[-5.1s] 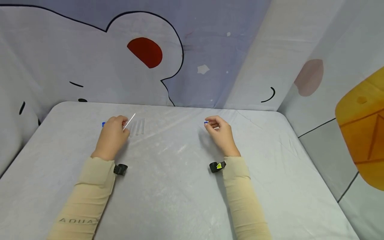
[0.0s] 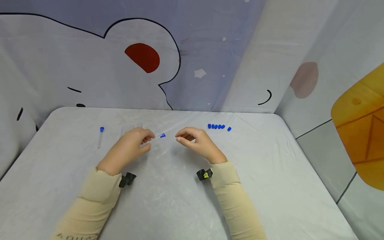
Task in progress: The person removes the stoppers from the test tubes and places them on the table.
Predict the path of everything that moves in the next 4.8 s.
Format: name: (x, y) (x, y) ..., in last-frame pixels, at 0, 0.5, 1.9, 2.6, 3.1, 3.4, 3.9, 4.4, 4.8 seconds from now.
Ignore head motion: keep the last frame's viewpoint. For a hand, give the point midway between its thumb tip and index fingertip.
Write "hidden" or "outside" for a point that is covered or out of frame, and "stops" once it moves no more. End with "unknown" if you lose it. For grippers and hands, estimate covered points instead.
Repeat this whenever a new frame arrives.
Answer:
clear test tube: (153, 138) (159, 144) (160, 146) stops
blue stopper: (163, 135) (169, 142) (170, 146) stops
left hand: (150, 142) (155, 146) stops
right hand: (175, 139) (170, 142) (170, 147) stops

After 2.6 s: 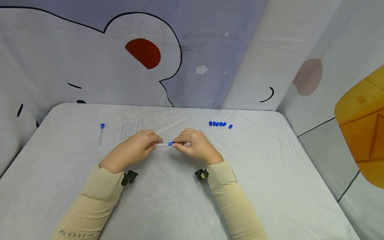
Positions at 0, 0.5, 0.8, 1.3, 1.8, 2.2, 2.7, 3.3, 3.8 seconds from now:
clear test tube: (161, 145) (161, 144) (161, 144) (162, 145) (162, 144) (163, 144) (162, 142) (163, 140) (161, 131)
blue stopper: (170, 143) (171, 144) (171, 144) (171, 144) (172, 144) (173, 142) (172, 141) (173, 138) (182, 131)
left hand: (158, 145) (157, 145) (158, 144) (158, 144) (158, 145) (158, 145) (158, 142) (157, 140) (153, 135)
right hand: (171, 145) (171, 145) (171, 145) (172, 145) (172, 145) (173, 144) (173, 142) (172, 138) (180, 130)

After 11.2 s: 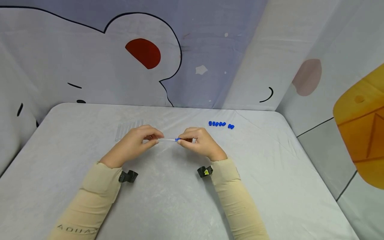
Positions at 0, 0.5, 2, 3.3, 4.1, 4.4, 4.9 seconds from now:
clear test tube: (167, 139) (166, 138) (166, 138) (164, 138) (165, 135) (165, 135) (158, 129)
blue stopper: (178, 140) (177, 138) (176, 138) (175, 139) (175, 135) (175, 135) (186, 128)
left hand: (159, 139) (158, 137) (158, 138) (156, 137) (156, 136) (156, 136) (150, 129)
right hand: (176, 142) (176, 141) (176, 141) (174, 141) (174, 135) (174, 135) (182, 127)

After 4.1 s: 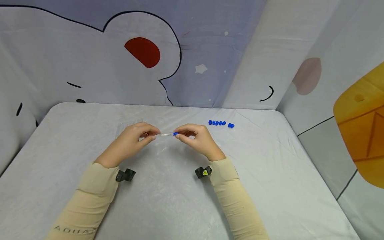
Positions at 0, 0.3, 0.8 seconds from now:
clear test tube: (164, 135) (164, 135) (157, 128)
blue stopper: (175, 134) (175, 134) (185, 128)
left hand: (156, 135) (156, 135) (150, 129)
right hand: (174, 134) (174, 134) (182, 127)

